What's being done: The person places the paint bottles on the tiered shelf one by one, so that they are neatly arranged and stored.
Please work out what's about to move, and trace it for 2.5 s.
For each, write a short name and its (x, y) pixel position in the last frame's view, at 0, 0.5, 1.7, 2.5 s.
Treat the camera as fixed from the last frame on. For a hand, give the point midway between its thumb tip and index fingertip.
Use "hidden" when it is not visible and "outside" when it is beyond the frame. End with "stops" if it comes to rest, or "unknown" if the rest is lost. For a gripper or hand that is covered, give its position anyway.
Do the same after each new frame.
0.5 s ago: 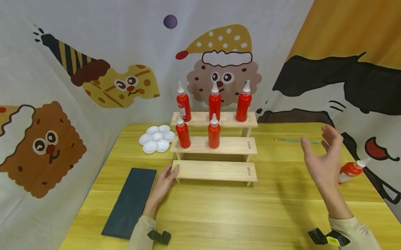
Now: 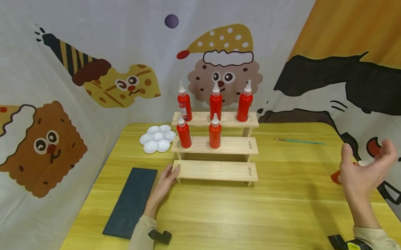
right hand: (369, 144) (376, 164) (344, 167) unknown

